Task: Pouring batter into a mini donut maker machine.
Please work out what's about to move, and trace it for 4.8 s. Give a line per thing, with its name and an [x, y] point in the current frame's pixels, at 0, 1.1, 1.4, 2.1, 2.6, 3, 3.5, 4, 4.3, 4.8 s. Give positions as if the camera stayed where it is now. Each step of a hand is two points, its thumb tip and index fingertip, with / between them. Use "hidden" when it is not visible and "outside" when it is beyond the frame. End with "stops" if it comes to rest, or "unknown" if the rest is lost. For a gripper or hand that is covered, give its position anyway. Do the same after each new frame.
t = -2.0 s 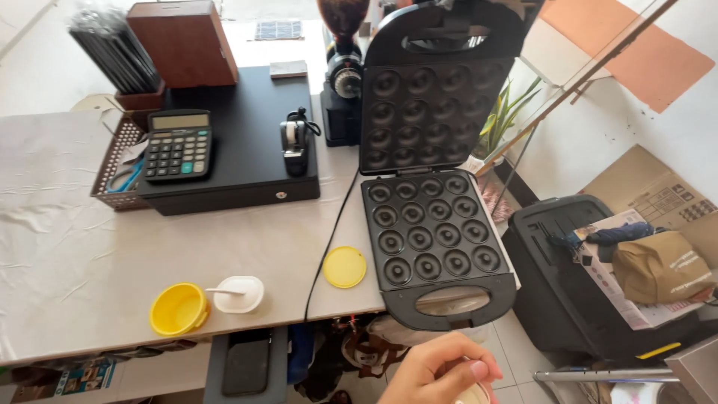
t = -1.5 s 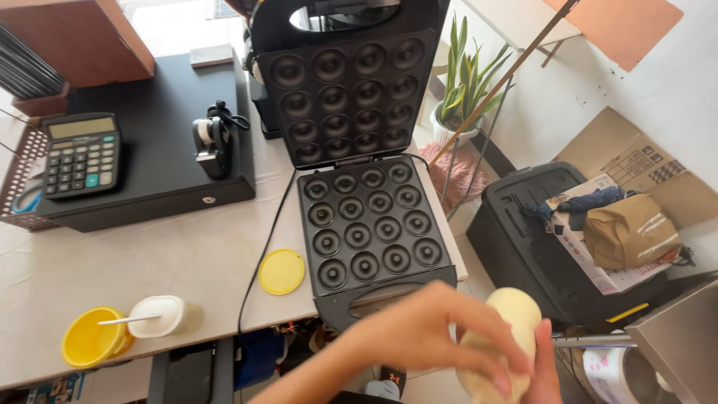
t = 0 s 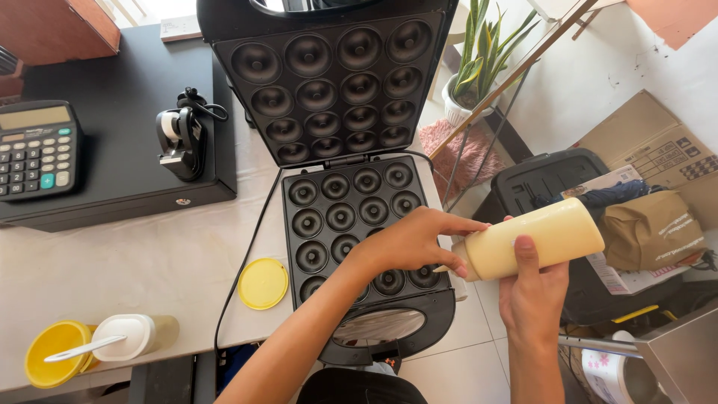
squeeze bottle of pale yellow batter: [527, 240] [502, 245] [512, 257] [510, 243] [509, 251] [535, 249] [529, 242] [502, 239] [503, 249] [526, 252]
left hand: [463, 277]/[486, 227] [436, 285]/[454, 231] [439, 292]/[463, 242] [439, 274]/[460, 226] [434, 274]/[457, 236] [456, 269]/[480, 236] [426, 264]/[441, 247] [411, 261]/[433, 235] [412, 271]/[439, 250] [431, 268]/[459, 249]
right hand: [528, 239]/[541, 216] [487, 246]/[504, 225] [492, 258]/[518, 228] [483, 246]/[513, 218] [486, 255]/[507, 229] [518, 251]/[538, 228] [514, 241]/[547, 209] [491, 238]/[508, 218] [492, 249]/[505, 229] [515, 251]/[529, 232]

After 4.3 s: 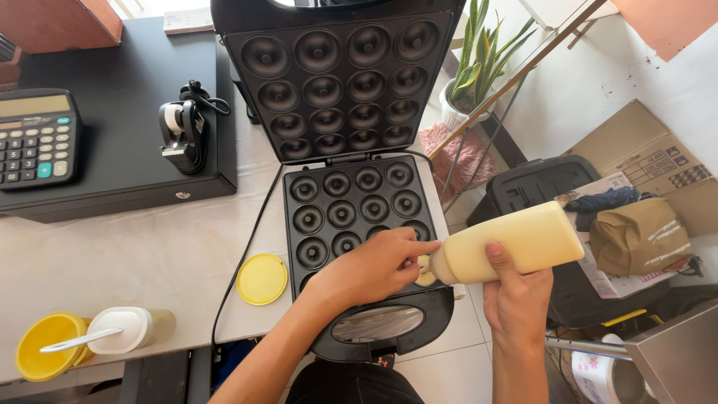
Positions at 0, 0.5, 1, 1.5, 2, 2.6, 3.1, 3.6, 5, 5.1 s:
squeeze bottle of pale yellow batter: [507, 245] [529, 249] [516, 242] [505, 249] [524, 248] [502, 244] [508, 256] [517, 266] [472, 252] [468, 249]
left hand: [418, 265]/[443, 245] [435, 263]/[463, 245] [433, 258]/[458, 239] [425, 267]/[452, 248] [437, 265]/[462, 245] [420, 262]/[447, 243] [425, 273]/[449, 256] [446, 270]/[469, 257] [400, 276]/[419, 248] [397, 274]/[415, 246]
right hand: [496, 245]/[509, 226] [519, 248]/[531, 230] [511, 238]/[522, 224] [500, 246]/[506, 232] [518, 245]/[527, 230] [499, 240]/[505, 226] [509, 250]/[512, 238] [530, 258]/[526, 245] [451, 257]/[469, 226] [447, 255]/[466, 225]

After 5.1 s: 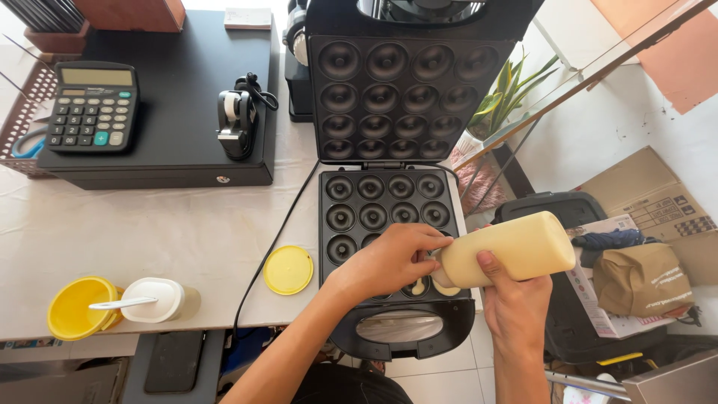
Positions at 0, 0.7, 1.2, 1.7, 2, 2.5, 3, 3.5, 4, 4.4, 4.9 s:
squeeze bottle of pale yellow batter: [505, 250] [508, 256] [489, 256] [501, 246] [490, 244] [510, 258] [491, 241] [507, 251] [490, 239] [499, 254] [505, 253]
left hand: [434, 267]/[454, 242] [436, 272]/[456, 247] [418, 273]/[437, 248] [430, 262]/[452, 239] [420, 262]/[439, 237] [438, 270]/[459, 252] [422, 257]/[441, 236] [437, 268]/[455, 247] [426, 255]/[443, 237] [432, 269]/[449, 250] [440, 266]/[457, 246]
right hand: [484, 254]/[502, 228] [485, 258]/[505, 233] [471, 259]/[485, 234] [482, 249]/[500, 224] [472, 247]/[487, 227] [491, 260]/[506, 238] [476, 246]/[487, 224] [489, 257]/[503, 234] [475, 243]/[486, 223] [482, 257]/[494, 236] [489, 252]/[500, 234]

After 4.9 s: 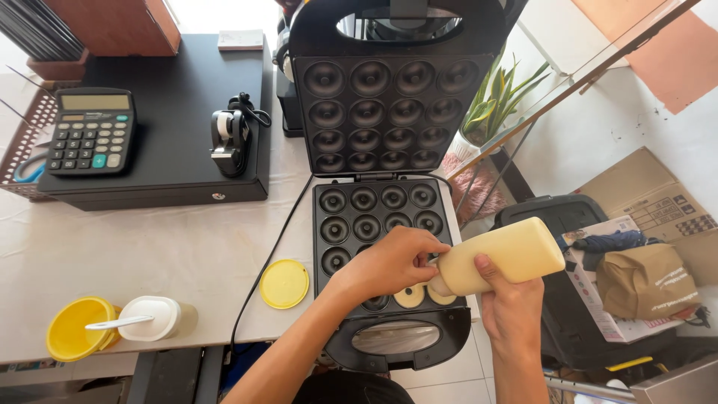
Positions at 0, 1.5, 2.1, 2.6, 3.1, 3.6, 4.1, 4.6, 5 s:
squeeze bottle of pale yellow batter: [498, 258] [477, 279] [466, 271] [447, 267] [446, 281] [449, 267] [450, 276] [441, 266] [450, 280]
left hand: [434, 273]/[451, 252] [408, 291]/[436, 271] [395, 286]/[424, 257] [381, 289]/[407, 242] [377, 305]/[416, 253] [388, 299]/[419, 241] [382, 306]/[416, 249] [377, 300]/[409, 240] [380, 313]/[413, 253]
right hand: [482, 257]/[494, 239] [479, 271]/[483, 254] [456, 266]/[472, 242] [427, 269]/[447, 241] [429, 284]/[446, 255] [426, 272]/[446, 246] [426, 281]/[445, 253] [417, 271]/[436, 243] [424, 284]/[442, 256]

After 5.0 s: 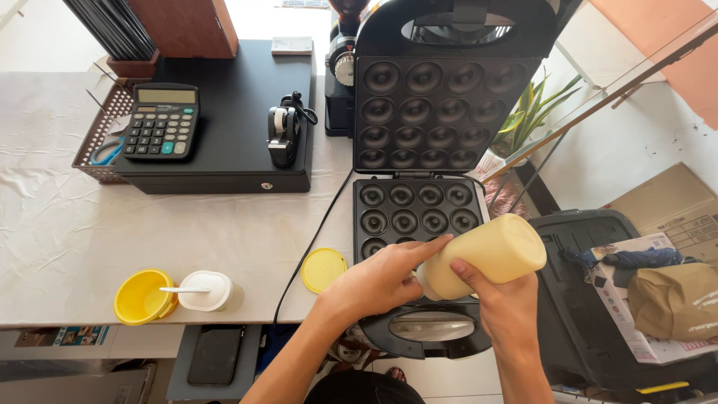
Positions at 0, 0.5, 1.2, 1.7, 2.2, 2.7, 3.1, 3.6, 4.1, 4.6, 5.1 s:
squeeze bottle of pale yellow batter: [482, 257] [487, 247] [490, 253] [474, 244] [497, 254] [504, 264] [461, 256] [447, 249] [429, 240] [444, 247] [428, 243]
left hand: [417, 284]/[449, 231] [423, 271]/[453, 223] [422, 275]/[456, 227] [409, 268]/[441, 221] [427, 271]/[460, 232] [439, 274]/[473, 250] [395, 277]/[431, 244] [378, 281]/[412, 235] [363, 276]/[394, 224] [373, 281]/[406, 229] [364, 282]/[391, 223]
right hand: [458, 262]/[474, 238] [458, 254]/[478, 228] [463, 260]/[484, 232] [448, 250]/[468, 222] [479, 257]/[495, 234] [499, 256]/[507, 239] [458, 258]/[464, 231] [430, 257]/[444, 232] [408, 249]/[424, 227] [420, 256]/[437, 229] [404, 254]/[420, 228]

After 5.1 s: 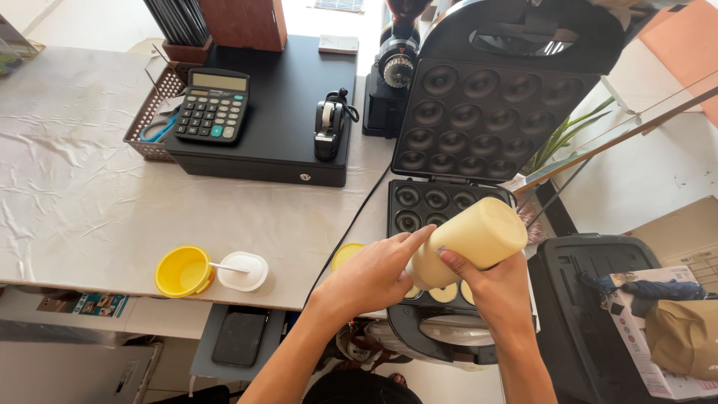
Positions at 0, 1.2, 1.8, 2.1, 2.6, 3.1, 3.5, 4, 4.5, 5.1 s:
squeeze bottle of pale yellow batter: [468, 244] [468, 239] [464, 243] [472, 237] [459, 242] [463, 234] [462, 233] [475, 249] [473, 248] [483, 230]
left hand: [401, 276]/[432, 222] [407, 273]/[431, 219] [405, 278]/[427, 224] [414, 275]/[436, 220] [402, 284]/[421, 225] [406, 274]/[425, 218] [403, 273]/[422, 216] [412, 283]/[434, 228] [405, 280]/[433, 227] [413, 259]/[444, 214]
right hand: [444, 252]/[459, 229] [441, 249]/[456, 228] [438, 254]/[455, 228] [445, 248]/[456, 233] [430, 255]/[443, 233] [434, 247]/[447, 226] [432, 247]/[443, 228] [447, 258]/[461, 233] [451, 256]/[465, 231] [462, 237]/[475, 215]

